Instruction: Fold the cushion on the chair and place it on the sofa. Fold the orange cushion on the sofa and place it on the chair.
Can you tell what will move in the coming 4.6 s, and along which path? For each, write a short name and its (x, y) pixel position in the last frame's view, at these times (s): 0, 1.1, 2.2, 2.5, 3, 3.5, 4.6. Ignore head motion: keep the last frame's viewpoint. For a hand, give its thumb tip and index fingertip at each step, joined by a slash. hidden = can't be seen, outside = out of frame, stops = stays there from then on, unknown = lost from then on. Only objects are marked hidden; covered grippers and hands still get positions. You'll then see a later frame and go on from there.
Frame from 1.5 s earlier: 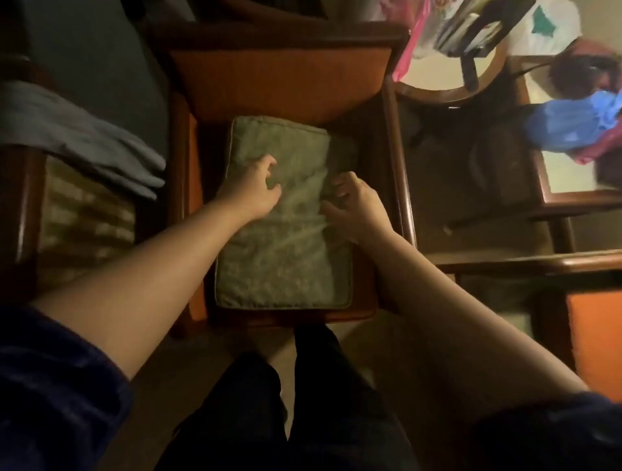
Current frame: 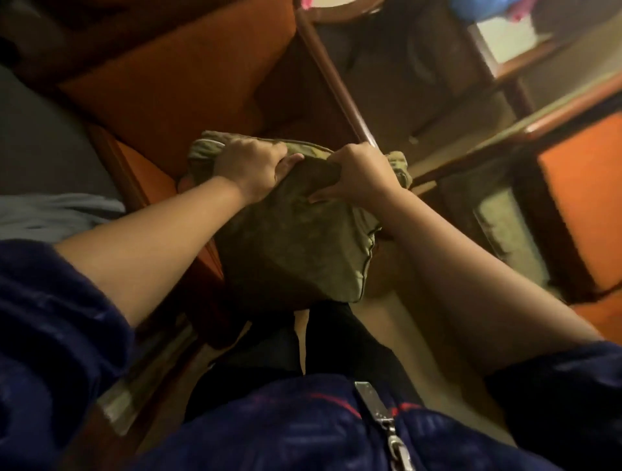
green patterned cushion: (296, 221) outside outside outside stops
orange cushion: (585, 199) (585, 199) (585, 199) (585, 199) (589, 202) (609, 195) outside
left hand: (299, 152)/(272, 165) outside outside outside (552, 205)/(566, 193) (583, 189)/(590, 185) outside
right hand: (306, 200)/(329, 181) outside outside outside (568, 248)/(584, 242) (599, 245)/(607, 239) outside

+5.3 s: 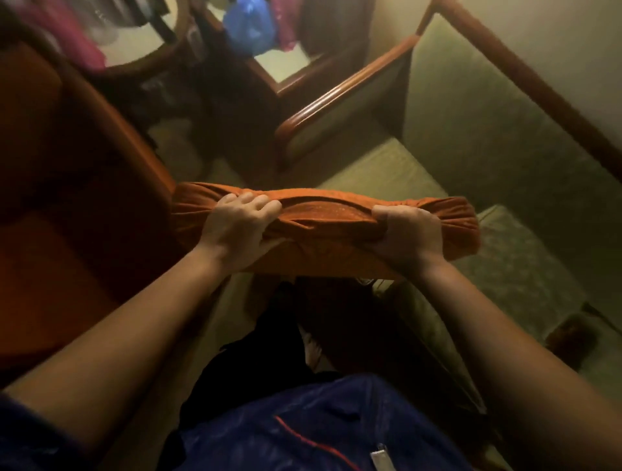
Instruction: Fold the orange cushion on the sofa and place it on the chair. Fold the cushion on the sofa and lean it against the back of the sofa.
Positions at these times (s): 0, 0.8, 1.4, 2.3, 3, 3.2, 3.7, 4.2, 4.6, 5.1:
green patterned cushion: (496, 286) (496, 286) (496, 286) (496, 286) (496, 286) (496, 286) (496, 286) (496, 286) (484, 302) (511, 302)
orange cushion: (326, 231) outside outside outside outside hidden hidden hidden hidden hidden
left hand: (281, 242)/(270, 215) outside outside outside (146, 231)/(164, 213) (276, 317)/(290, 295) (440, 315)/(441, 292) (460, 263)/(439, 248) (475, 261)/(440, 248) (524, 266)/(492, 267)
right hand: (350, 239)/(380, 229) outside outside outside (174, 262)/(206, 237) (301, 375)/(328, 353) (481, 359)/(488, 343) (487, 280)/(494, 261) (494, 270)/(481, 220) (536, 277)/(553, 252)

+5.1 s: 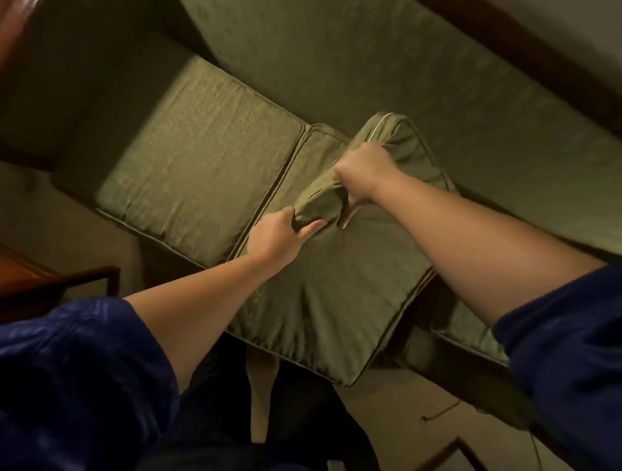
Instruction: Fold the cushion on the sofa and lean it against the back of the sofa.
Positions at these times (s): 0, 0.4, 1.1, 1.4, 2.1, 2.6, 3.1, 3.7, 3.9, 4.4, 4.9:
green patterned cushion: (345, 257) (364, 261) (340, 240) (330, 230) (221, 64) (238, 57) (214, 26) (233, 42) (206, 28) (185, 26) (211, 56)
left hand: (325, 220)/(294, 230) (404, 284)/(364, 249) (309, 246)/(298, 196) (281, 206)/(269, 183) outside outside outside outside outside outside outside
right hand: (336, 234)/(355, 188) (453, 256)/(463, 247) (407, 284)/(422, 258) (418, 243)/(402, 220) (219, 57)/(229, 50) (254, 35)/(329, 73) outside outside outside outside/(242, 1) outside

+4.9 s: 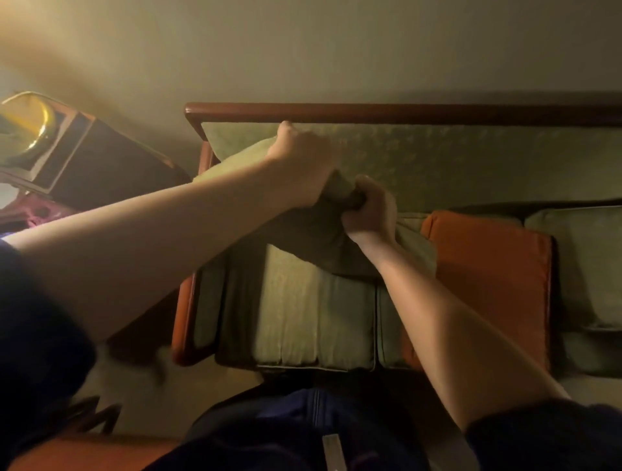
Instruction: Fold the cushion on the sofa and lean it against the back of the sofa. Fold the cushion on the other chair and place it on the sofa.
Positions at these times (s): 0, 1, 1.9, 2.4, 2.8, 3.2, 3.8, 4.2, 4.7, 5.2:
green patterned cushion: (309, 216) (298, 196) (298, 184) stops
left hand: (315, 182)/(324, 167) (263, 179)/(270, 155) (370, 253)/(368, 231) outside outside outside outside outside outside outside
right hand: (351, 209)/(353, 204) (340, 188)/(331, 164) (420, 269)/(424, 241) outside outside outside outside outside outside outside

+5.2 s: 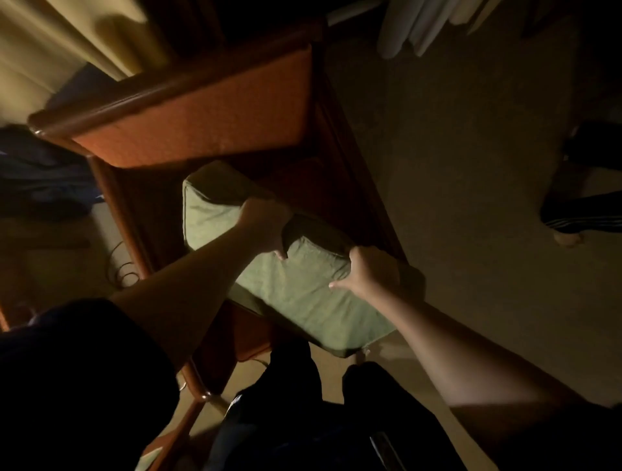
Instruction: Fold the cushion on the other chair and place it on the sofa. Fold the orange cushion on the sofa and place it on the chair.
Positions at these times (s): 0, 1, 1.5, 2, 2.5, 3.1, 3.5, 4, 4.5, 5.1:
green patterned cushion: (296, 264) outside outside outside outside outside stops
left hand: (289, 262)/(286, 222) outside outside outside outside outside outside outside outside outside
right hand: (326, 283)/(351, 264) outside outside outside outside outside outside outside outside outside

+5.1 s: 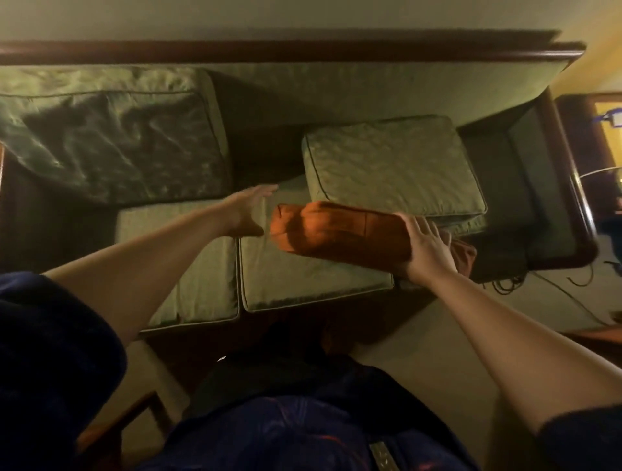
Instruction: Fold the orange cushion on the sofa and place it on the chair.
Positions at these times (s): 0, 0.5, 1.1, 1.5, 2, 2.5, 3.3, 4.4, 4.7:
orange cushion: (364, 238) (367, 232) (357, 242) (374, 250) outside outside outside outside outside
left hand: (261, 235)/(274, 189) (309, 240)/(310, 194) (338, 225)/(347, 206) (469, 289)/(477, 258) outside outside outside outside outside
right hand: (387, 264)/(395, 214) (392, 249)/(397, 208) (423, 261)/(467, 217) (466, 290)/(504, 270) outside outside outside outside outside

